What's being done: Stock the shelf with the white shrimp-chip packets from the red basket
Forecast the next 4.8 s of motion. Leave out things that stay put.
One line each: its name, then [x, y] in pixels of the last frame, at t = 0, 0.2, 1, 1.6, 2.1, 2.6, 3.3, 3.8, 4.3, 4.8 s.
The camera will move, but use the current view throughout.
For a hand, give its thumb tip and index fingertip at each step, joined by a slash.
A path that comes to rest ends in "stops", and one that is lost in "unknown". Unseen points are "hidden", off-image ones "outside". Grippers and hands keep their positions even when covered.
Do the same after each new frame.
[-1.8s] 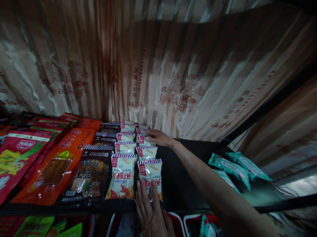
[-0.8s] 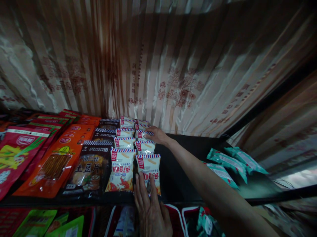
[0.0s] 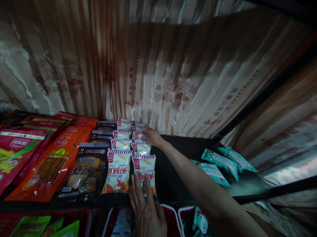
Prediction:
left hand: [149, 203]/[145, 175] [149, 203]/[145, 175] [149, 202]/[146, 175] [152, 212]/[148, 179] unknown
right hand: [141, 138]/[140, 134] [142, 138]/[140, 133] [142, 139]/[141, 133] [163, 149]/[156, 129] unknown

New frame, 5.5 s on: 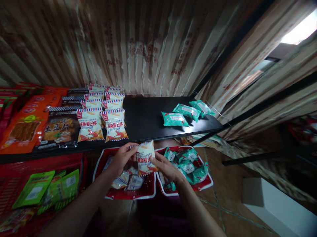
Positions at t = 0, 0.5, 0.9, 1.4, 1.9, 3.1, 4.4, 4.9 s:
white shrimp-chip packet: [146, 158] [146, 159] [140, 155] [144, 128] [151, 133] [161, 140] [150, 122] [153, 124]
left hand: [139, 147]/[139, 147] [135, 145]/[137, 148] [126, 142]/[129, 146] [142, 132]/[132, 123] [149, 140]/[142, 129] [147, 146]/[147, 145] [145, 132]/[146, 130] [149, 134]/[148, 136]
right hand: [151, 158]/[144, 153] [155, 162]/[148, 155] [148, 167]/[143, 155] [147, 143]/[148, 132] [169, 132]/[160, 128] [172, 127]/[169, 132] [160, 133]/[158, 133] [154, 138]/[152, 138]

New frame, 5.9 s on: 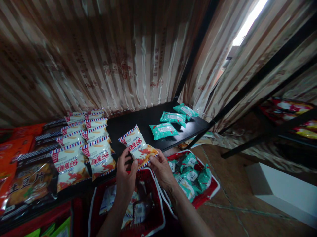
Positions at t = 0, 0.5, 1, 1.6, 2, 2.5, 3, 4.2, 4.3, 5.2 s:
white shrimp-chip packet: [138, 147] [137, 149] [135, 152] [146, 162] [144, 164] [142, 167] [145, 172] [134, 162] [134, 163] [141, 156]
left hand: [135, 159]/[129, 149] [135, 157]/[132, 147] [134, 159]/[131, 150] [143, 171]/[141, 157] [141, 167]/[143, 161] [139, 165]/[138, 159] [140, 164]/[140, 160] [124, 152]/[123, 156] [125, 152]/[124, 155] [137, 161]/[137, 153]
right hand: [150, 157]/[151, 152] [143, 167]/[141, 166] [145, 163]/[146, 159] [151, 156]/[146, 150] [148, 156]/[144, 152] [145, 160]/[142, 154] [149, 156]/[143, 157] [141, 182]/[137, 172] [141, 182]/[138, 173] [158, 156]/[155, 155]

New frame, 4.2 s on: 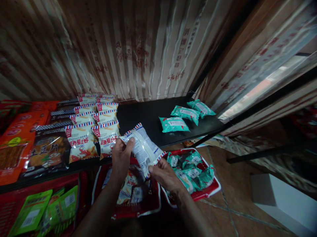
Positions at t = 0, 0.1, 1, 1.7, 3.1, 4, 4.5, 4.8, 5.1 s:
white shrimp-chip packet: [143, 149] [143, 150] [149, 145] [156, 144] [151, 142] [150, 139] [154, 140] stops
left hand: [135, 138]/[132, 142] [136, 138]/[133, 141] [146, 149]/[145, 141] [154, 156]/[155, 155] [149, 154]/[149, 160] [146, 158]/[149, 149] [149, 160]/[152, 159] stops
right hand: [148, 169]/[144, 159] [148, 169]/[145, 160] [167, 147]/[163, 146] [173, 140]/[170, 140] [167, 142]/[168, 135] [157, 148]/[159, 135] [173, 147]/[155, 138] [167, 153]/[155, 142] [163, 152]/[157, 139]

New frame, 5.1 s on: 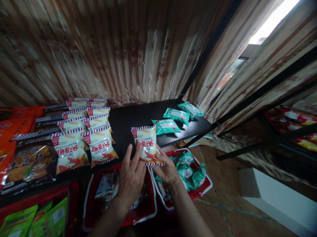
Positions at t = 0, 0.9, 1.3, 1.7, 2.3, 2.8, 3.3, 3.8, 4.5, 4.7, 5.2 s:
white shrimp-chip packet: [147, 145] [148, 143] [147, 144] [148, 147] [145, 134] [129, 116] [126, 112] [118, 102] [117, 103] stops
left hand: [143, 165]/[145, 164] [137, 160]/[140, 159] [132, 161]/[138, 160] [132, 164]/[140, 162] [132, 154]/[137, 145] [133, 147]/[131, 135] [131, 130]/[126, 122] [125, 114]/[120, 110] [123, 117]/[121, 115] [124, 119]/[121, 117] [129, 132]/[126, 125]
right hand: [155, 155]/[150, 142] [155, 151]/[150, 139] [152, 148]/[150, 138] [154, 145]/[150, 138] [144, 144]/[146, 137] [130, 122]/[134, 117] [128, 118]/[129, 113] [120, 108]/[122, 104] [118, 108]/[119, 105] [118, 107]/[119, 105] [120, 108]/[123, 104]

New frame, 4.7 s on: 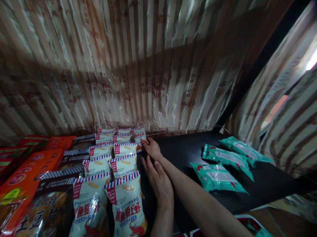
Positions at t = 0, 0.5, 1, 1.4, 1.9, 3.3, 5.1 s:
white shrimp-chip packet: [139, 136] [139, 137] [139, 140] [139, 140] [139, 140] [140, 139] [139, 145]
left hand: [154, 162]/[148, 156] [168, 191]/[160, 175] outside/[130, 216] [129, 235]/[118, 210] [129, 223]/[118, 200] [138, 229]/[133, 208] unknown
right hand: [143, 142]/[144, 139] [145, 143]/[148, 138] [148, 166]/[145, 162] [141, 158]/[137, 157] [134, 156]/[129, 161] [145, 145]/[144, 138] outside

